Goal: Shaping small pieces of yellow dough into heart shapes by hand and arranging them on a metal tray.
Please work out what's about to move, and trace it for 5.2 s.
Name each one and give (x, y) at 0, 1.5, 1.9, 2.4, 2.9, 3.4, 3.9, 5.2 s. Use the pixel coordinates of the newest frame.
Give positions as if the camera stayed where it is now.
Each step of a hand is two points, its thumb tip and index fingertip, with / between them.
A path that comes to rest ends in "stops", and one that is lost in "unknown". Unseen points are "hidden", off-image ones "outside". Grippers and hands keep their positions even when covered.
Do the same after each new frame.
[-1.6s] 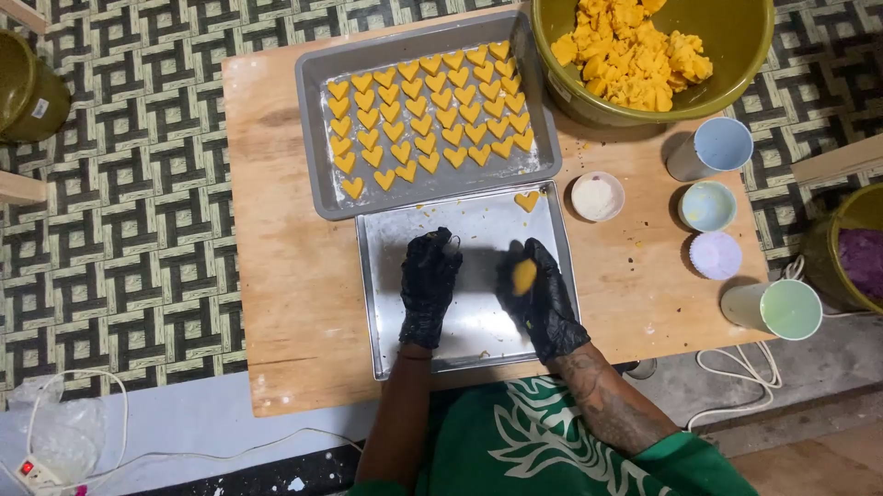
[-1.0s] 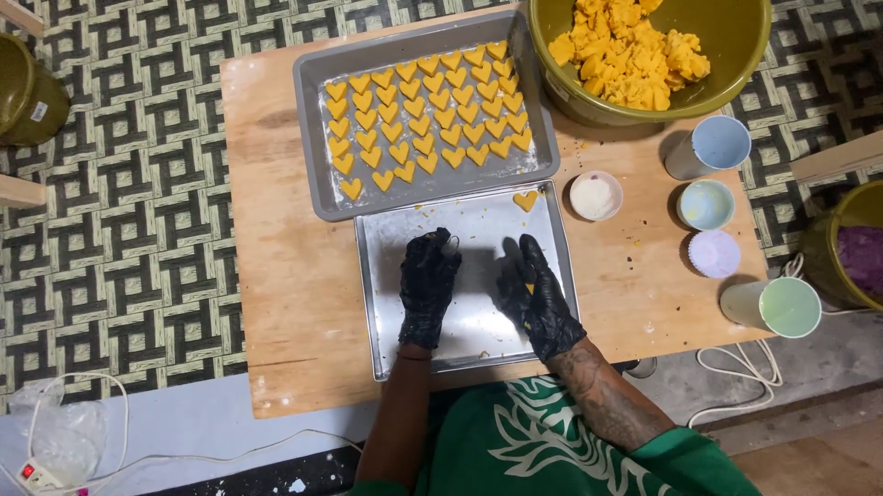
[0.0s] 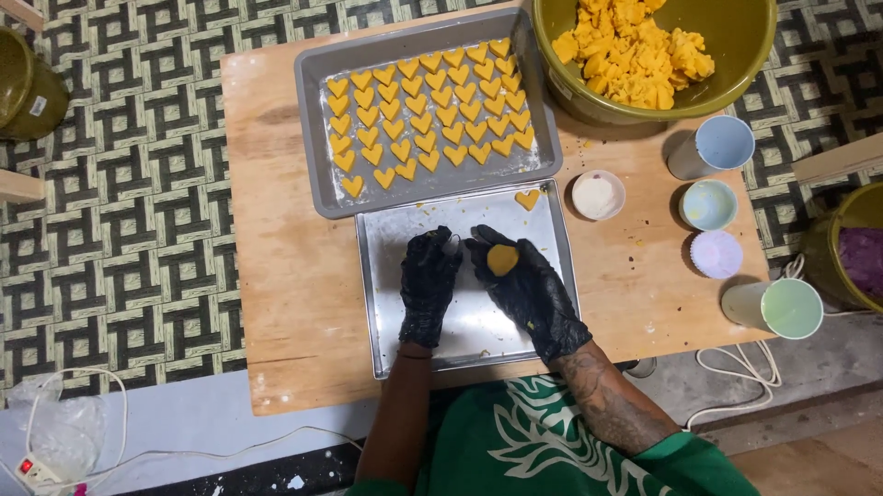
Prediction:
yellow dough lump: (502, 259) (527, 269) (509, 267) (528, 274) (498, 255) (507, 241) (487, 226) (495, 217)
small metal heart cutter: (454, 242) (453, 243) (453, 243) (452, 242) (453, 243) (453, 244) (455, 246) (471, 273)
left hand: (461, 250)/(450, 230) (459, 253)/(450, 231) (458, 252)/(448, 232) (457, 251)/(448, 231) (457, 253)/(449, 232) (457, 253)/(449, 233) (458, 254)/(450, 231) (482, 284)/(475, 264)
right hand: (510, 228)/(487, 223) (498, 263)/(493, 267) (516, 242)/(496, 242) (525, 251)/(519, 245) (487, 248)/(482, 243) (501, 234)/(501, 223) (485, 239)/(487, 231) (480, 266)/(472, 255)

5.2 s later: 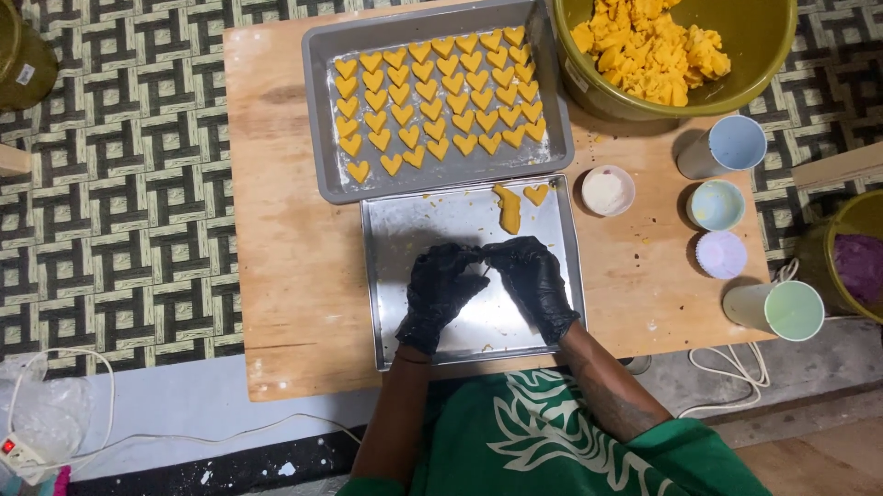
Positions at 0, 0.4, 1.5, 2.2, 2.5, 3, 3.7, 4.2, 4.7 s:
right hand: (491, 257)/(484, 246) (488, 257)/(486, 249) (496, 262)/(504, 260) (486, 260)/(489, 253) (489, 258)/(492, 247) (475, 262)/(476, 252) (487, 262)/(485, 249) (502, 261)/(502, 251) (491, 254)/(487, 249)

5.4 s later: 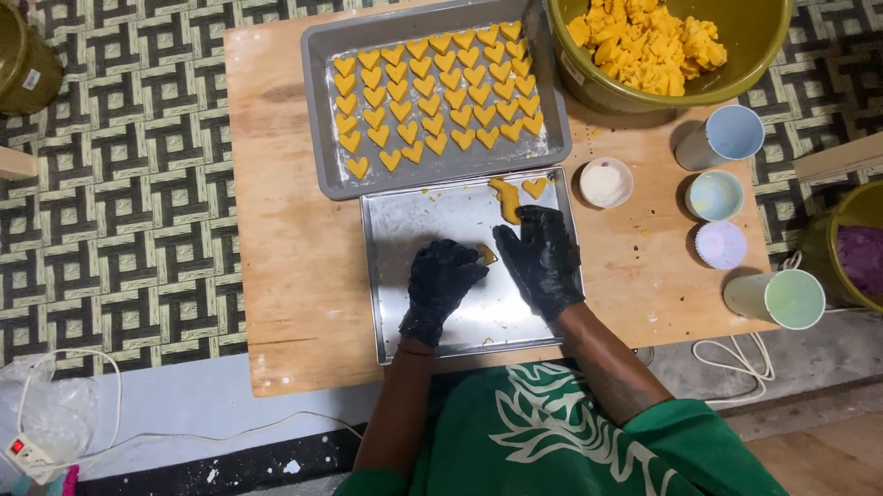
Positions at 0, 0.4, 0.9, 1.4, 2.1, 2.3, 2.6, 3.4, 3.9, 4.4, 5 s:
yellow dough lump: (508, 200) (493, 206) stops
left hand: (488, 273)/(482, 263) (487, 270)/(483, 261) (486, 269)/(482, 260) (486, 268)/(482, 260) (492, 273)/(480, 254) (493, 269)/(482, 239) (479, 262)/(476, 247) (471, 260)/(479, 248) (471, 263)/(475, 251) (477, 264)/(472, 256) (483, 261)/(473, 252)
right hand: (505, 229)/(519, 212) (493, 219)/(506, 204) (496, 219)/(494, 209) (516, 226)/(513, 215) (513, 244)/(518, 226) (509, 235)/(513, 225) (495, 239)/(493, 231) (487, 231)/(491, 226) (472, 239)/(476, 232) (479, 238)/(476, 227) (490, 256)/(488, 253)

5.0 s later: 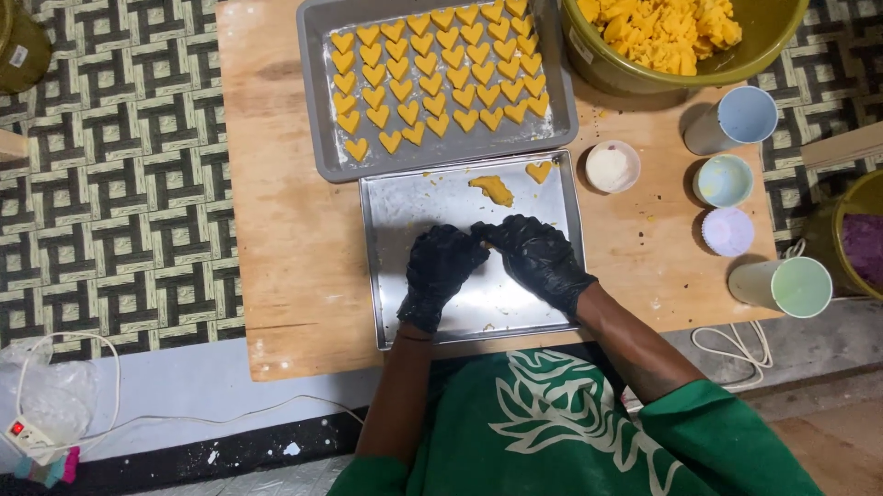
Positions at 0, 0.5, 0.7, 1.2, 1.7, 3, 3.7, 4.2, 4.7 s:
left hand: (484, 246)/(473, 238) (481, 252)/(479, 230) (480, 254)/(478, 237) (487, 261)/(483, 213) (498, 257)/(488, 226) (497, 254)/(497, 228) (495, 249)/(490, 230) stops
right hand: (491, 242)/(489, 239) (490, 249)/(504, 248) (495, 247)/(524, 231) (522, 242)/(518, 214) (508, 237)/(510, 226) (502, 227)/(507, 224) (501, 229)/(503, 220) (497, 235)/(499, 229) (491, 233)/(497, 228)

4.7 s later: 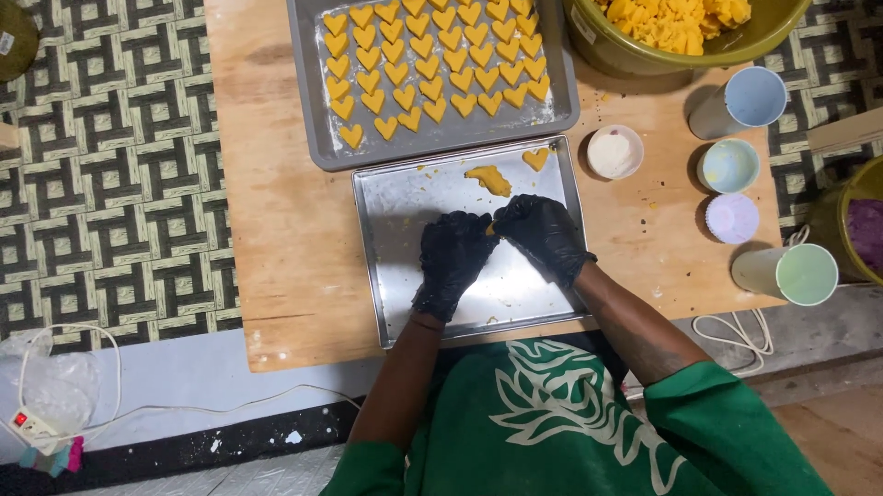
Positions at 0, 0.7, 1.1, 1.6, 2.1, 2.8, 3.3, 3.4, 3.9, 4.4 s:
left hand: (493, 236)/(489, 216) (482, 239)/(470, 190) (482, 237)/(470, 188) (485, 238)/(480, 208) (505, 239)/(502, 210) (514, 233)/(495, 214) (513, 227)/(501, 209) (516, 228)/(499, 212) (503, 214)/(489, 210) (500, 222)/(478, 216)
right hand: (490, 222)/(496, 217) (479, 223)/(497, 220) (473, 223)/(494, 216) (489, 200)/(507, 207) (511, 219)/(513, 210) (506, 217)/(505, 214) (525, 197)/(525, 197) (525, 194)/(526, 193) (521, 194)/(520, 196) (520, 193)/(519, 198)

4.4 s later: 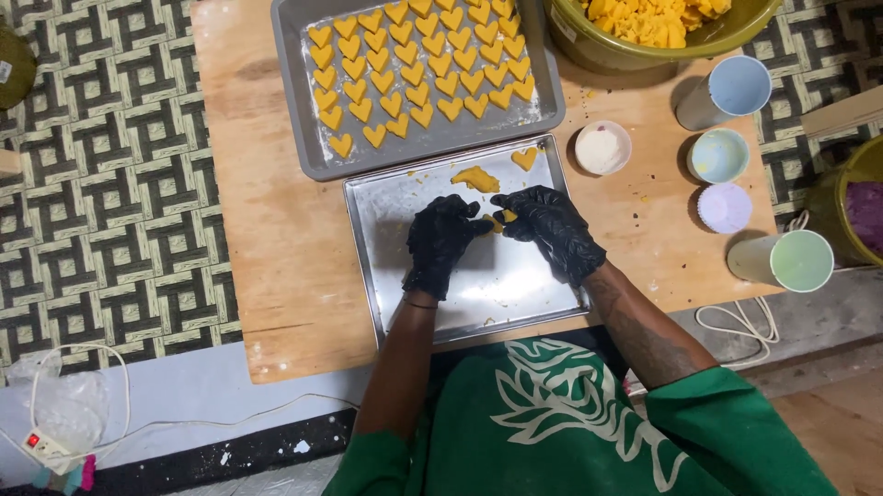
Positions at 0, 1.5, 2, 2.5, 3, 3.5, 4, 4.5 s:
small yellow dough scrap: (508, 215) (524, 206) (527, 207) (525, 214) (526, 213) (522, 211) (522, 211) (521, 232)
left hand: (492, 223)/(469, 217) (510, 219)/(480, 204) (500, 212)/(468, 202) (494, 225)/(464, 205) (499, 237)/(469, 204) (512, 216)/(483, 201) (505, 197)/(493, 201) (463, 230)/(486, 196)
right hand: (507, 193)/(507, 198) (499, 208)/(505, 191) (509, 211)/(512, 196) (508, 218)/(508, 205) (512, 216)/(512, 205) (508, 210)/(512, 198) (512, 218)/(515, 208) (506, 213)/(506, 207)

